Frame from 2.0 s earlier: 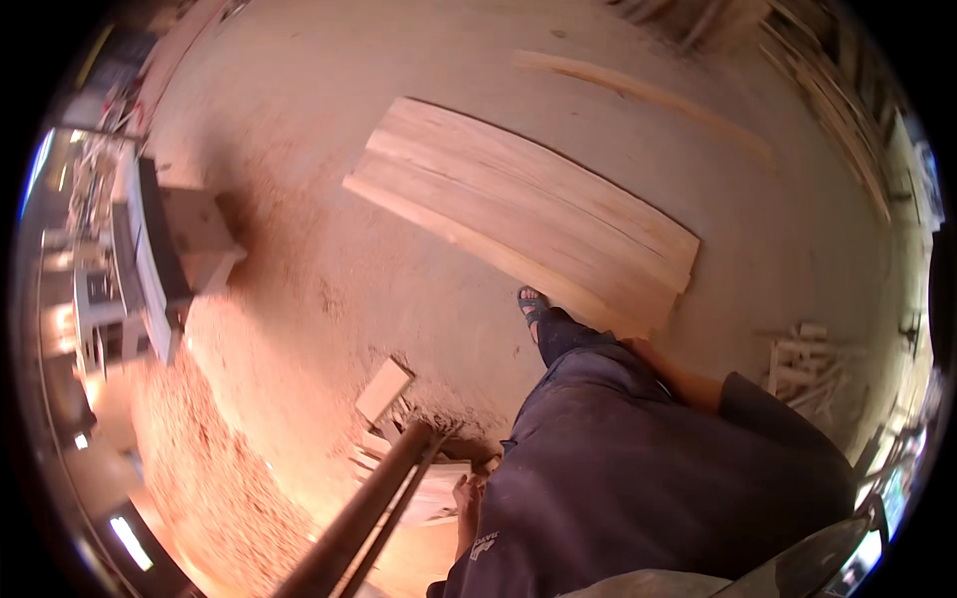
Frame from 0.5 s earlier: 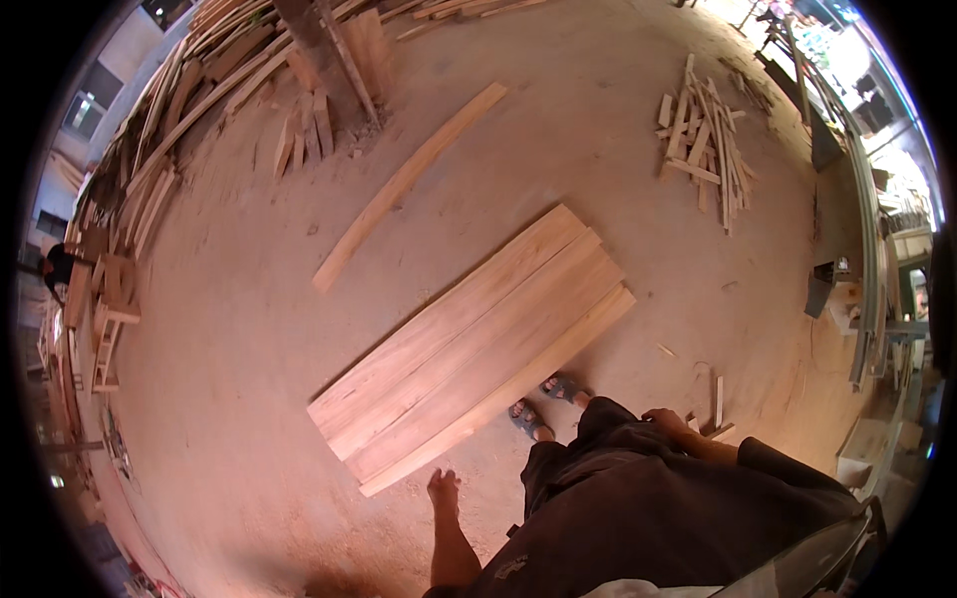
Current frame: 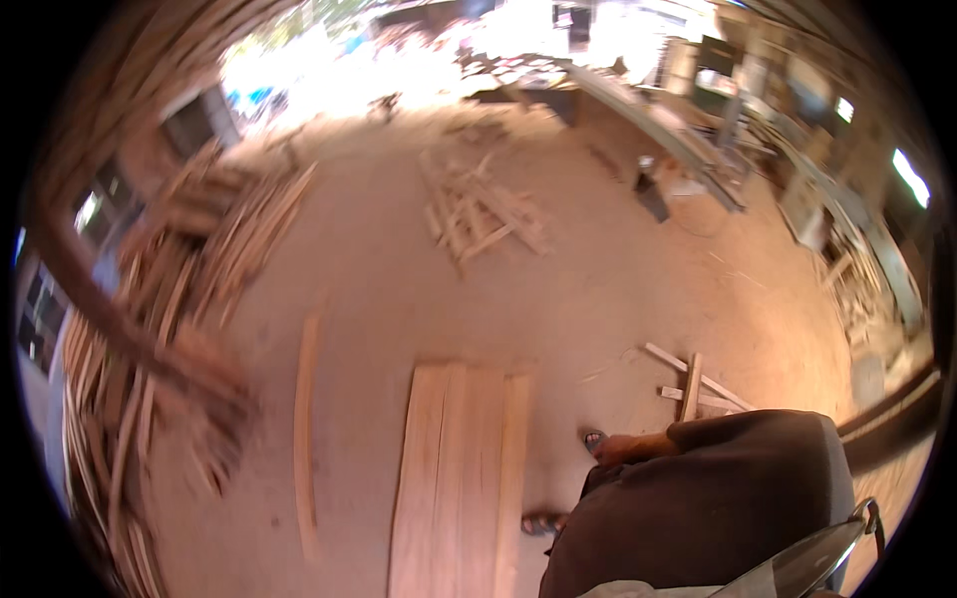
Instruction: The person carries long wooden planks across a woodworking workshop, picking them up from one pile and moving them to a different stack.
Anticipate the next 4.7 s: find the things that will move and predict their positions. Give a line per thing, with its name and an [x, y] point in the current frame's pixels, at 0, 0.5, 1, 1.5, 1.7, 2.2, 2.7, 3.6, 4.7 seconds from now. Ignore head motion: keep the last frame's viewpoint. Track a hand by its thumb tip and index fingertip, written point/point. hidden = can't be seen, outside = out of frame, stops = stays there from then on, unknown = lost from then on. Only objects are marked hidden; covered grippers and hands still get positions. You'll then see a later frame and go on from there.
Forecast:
long notched wooden plank: hidden [536, 74] [536, 74] [536, 74] [536, 74] [536, 74] [536, 74] [535, 64] [518, 52]
left hand: [499, 569]/[502, 569] [482, 500]/[485, 507] [582, 380]/[562, 379] [566, 340]/[566, 341] [575, 247]/[566, 250] [578, 190]/[578, 194] [554, 161]/[558, 164] [541, 103]/[536, 112] [527, 110]/[523, 118]
right hand: [604, 465]/[593, 460] [666, 431]/[660, 424] [708, 423]/[705, 424] [704, 336]/[701, 333] [708, 295]/[708, 298] [678, 231]/[676, 233] [635, 155]/[634, 156] [555, 121]/[555, 125] [521, 77]/[517, 80]

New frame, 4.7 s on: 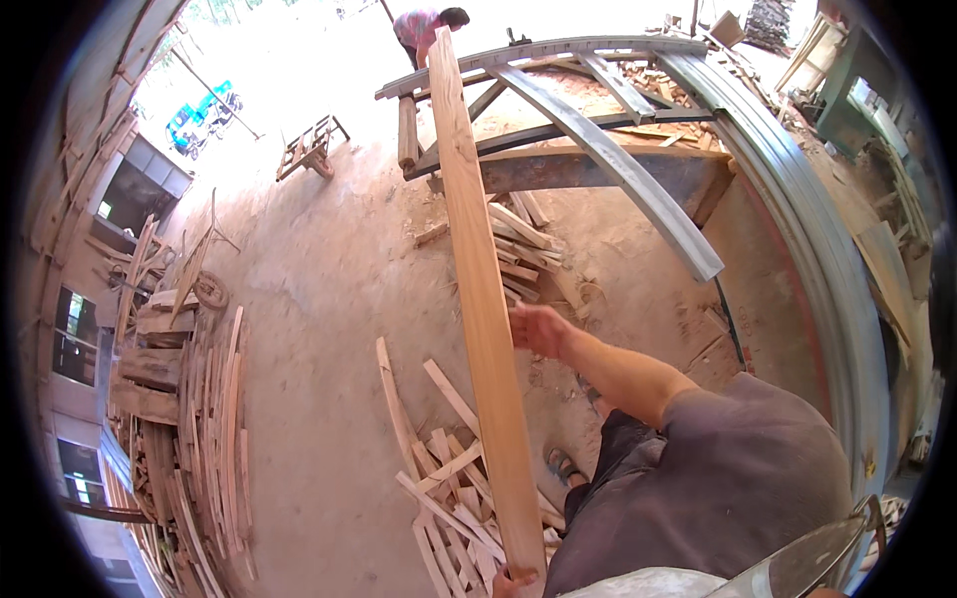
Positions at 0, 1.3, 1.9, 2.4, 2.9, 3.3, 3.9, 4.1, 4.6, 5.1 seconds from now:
long notched wooden plank: [477, 269] [503, 133] [505, 135] [531, 154] [686, 211] [775, 215] [740, 205] [710, 205] [723, 196] [724, 178]
left hand: [534, 564]/[525, 553] [603, 501]/[590, 501] [612, 501]/[594, 502] [581, 539]/[566, 534] [520, 525]/[517, 513] [519, 404]/[516, 403] [583, 236]/[575, 247] [601, 218]/[590, 226] [624, 239]/[611, 202] [612, 239]/[626, 214]
right hand: [515, 307]/[499, 317] [546, 233]/[525, 245] [543, 210]/[518, 226] [565, 220]/[539, 228] [693, 254]/[666, 242] [760, 247]/[743, 234] [759, 329]/[757, 332] [732, 379]/[730, 381] [722, 387]/[719, 391] [714, 282]/[713, 283]

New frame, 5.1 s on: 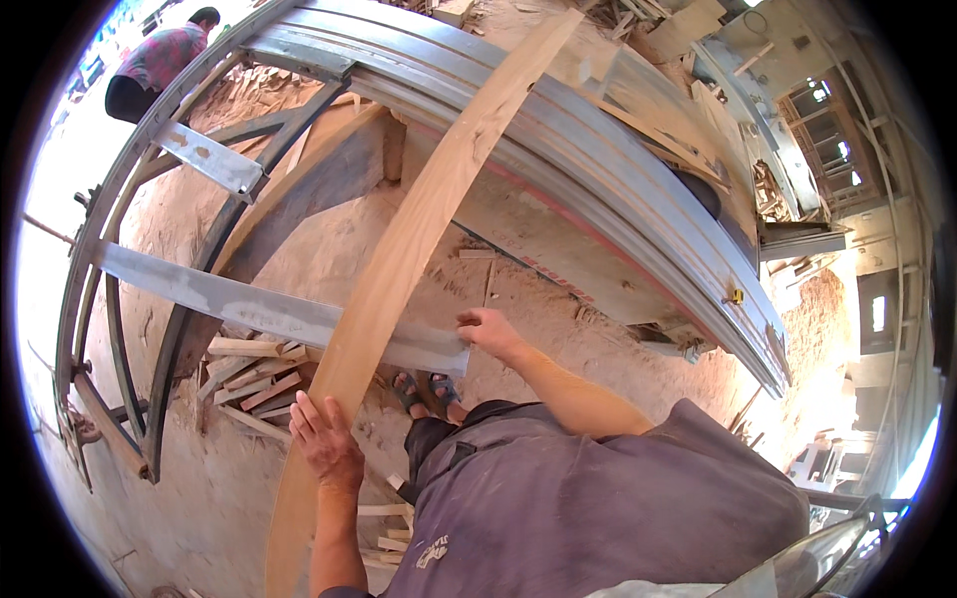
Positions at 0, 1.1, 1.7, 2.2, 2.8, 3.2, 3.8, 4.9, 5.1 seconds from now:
long notched wooden plank: [398, 262] [333, 238] [344, 216] [282, 353] [269, 372] [252, 362] [246, 378] [279, 244] [276, 238]
left hand: [338, 427]/[325, 398] [249, 383]/[241, 364] [251, 373]/[238, 357] [284, 406]/[247, 392] [268, 443]/[246, 429] [243, 458]/[226, 423] [233, 453]/[220, 424] [201, 412]/[206, 417] [198, 415]/[201, 419]
right hand: [463, 332]/[460, 320] [465, 360]/[468, 344] [446, 353]/[447, 328] [458, 348]/[448, 324] [458, 335]/[448, 316] [461, 325]/[451, 312] [466, 319]/[455, 309] [458, 349]/[456, 328] [455, 353]/[452, 331]

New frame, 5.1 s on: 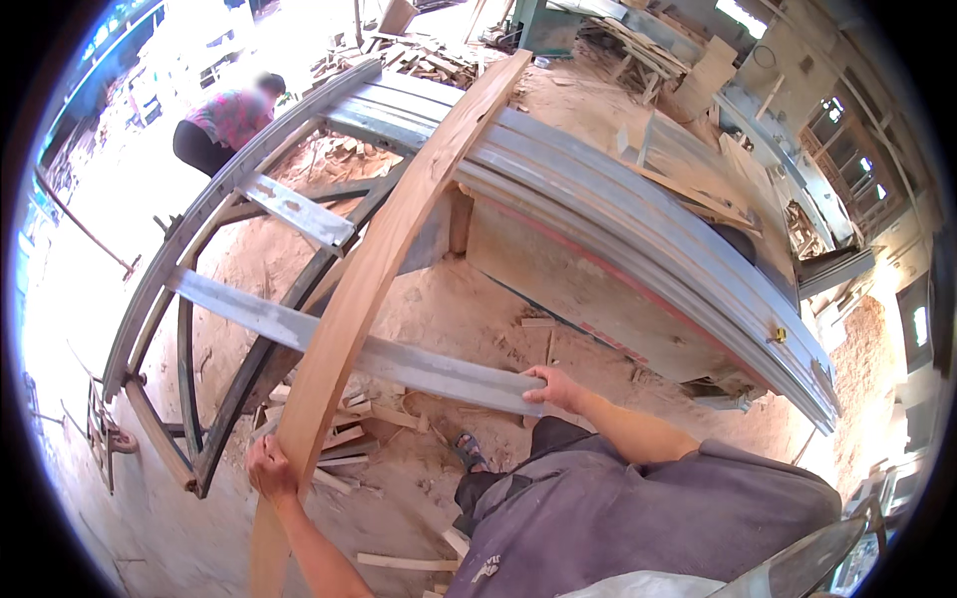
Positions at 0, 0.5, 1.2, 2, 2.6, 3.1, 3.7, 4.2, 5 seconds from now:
long notched wooden plank: [359, 292] [384, 247] [384, 247] [423, 227] [427, 256] [432, 258] [418, 232] [472, 264] [664, 353]
metal sliding saw table with outrigger frame: [434, 138] [434, 138] [434, 138] [449, 132] [455, 134] [479, 133] [443, 124] [473, 133] [656, 219]
left hand: [268, 438]/[269, 443] [473, 359]/[463, 347] [480, 398]/[474, 409] [484, 424]/[478, 431] [494, 421]/[487, 430] [493, 419]/[488, 428] [495, 422]/[487, 428] [545, 439]/[533, 451] [640, 487]/[634, 495]
right hand: [525, 399]/[522, 381] [529, 401]/[517, 387] [479, 217]/[474, 226] [417, 254]/[416, 257] [470, 206]/[461, 211] [430, 290]/[424, 291] [411, 280]/[421, 278] [481, 322]/[485, 328] [672, 430]/[668, 435]

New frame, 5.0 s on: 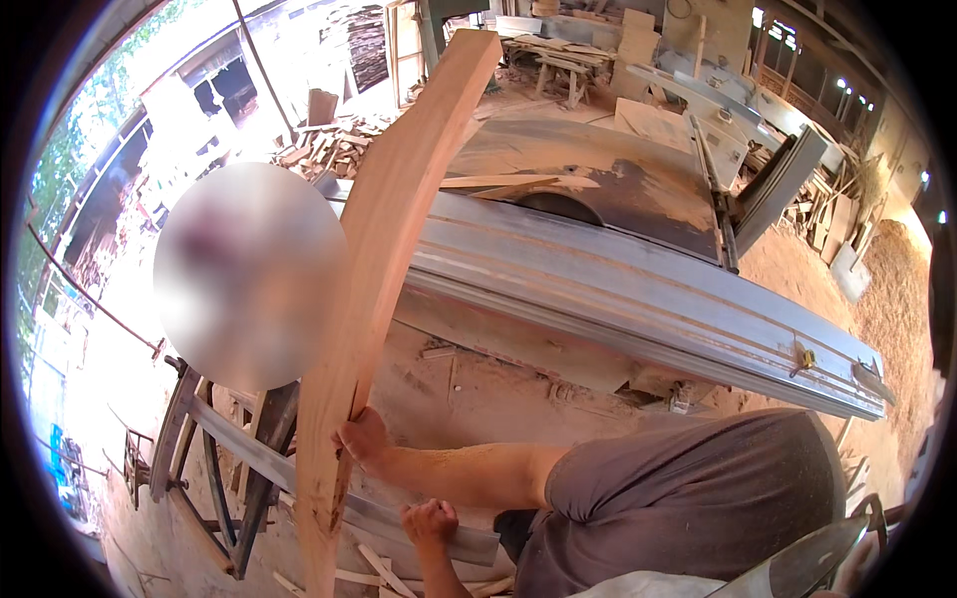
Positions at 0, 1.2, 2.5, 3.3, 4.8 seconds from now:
long notched wooden plank: [344, 359] [570, 570] [696, 399] [695, 400] [687, 387]
metal sliding saw table with outrigger frame: [374, 239] [644, 326] stops
left hand: [444, 505]/[438, 513] outside [714, 476]/[713, 471] [682, 449]/[666, 454] [692, 380]/[677, 386]
right hand: [341, 428]/[339, 433] [634, 471]/[615, 465] [776, 392]/[770, 384] [708, 382]/[699, 385] [776, 358]/[771, 349]

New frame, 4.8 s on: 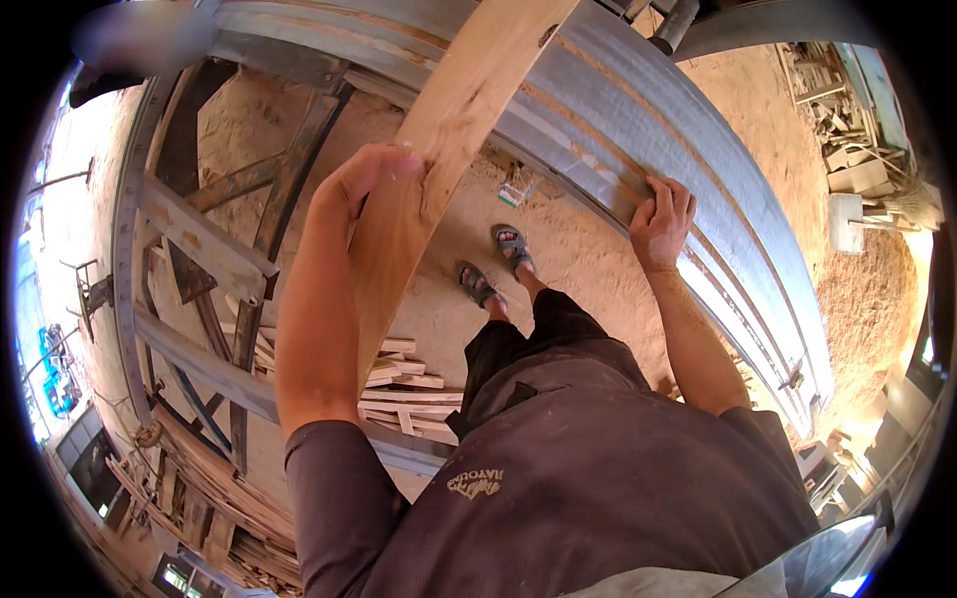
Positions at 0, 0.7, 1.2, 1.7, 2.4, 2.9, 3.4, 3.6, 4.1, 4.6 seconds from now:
long notched wooden plank: [426, 164] [429, 180] [471, 222] [478, 275] [483, 264] [482, 267] [481, 264] [483, 262] [481, 253] [454, 251]
left hand: [419, 156]/[421, 159] [420, 211]/[411, 191] [469, 295]/[440, 256] [463, 352]/[432, 324] [463, 349]/[432, 324] [465, 342]/[432, 323] [458, 348]/[431, 324] [466, 349]/[431, 321] [448, 338]/[417, 313] [433, 330]/[407, 302]

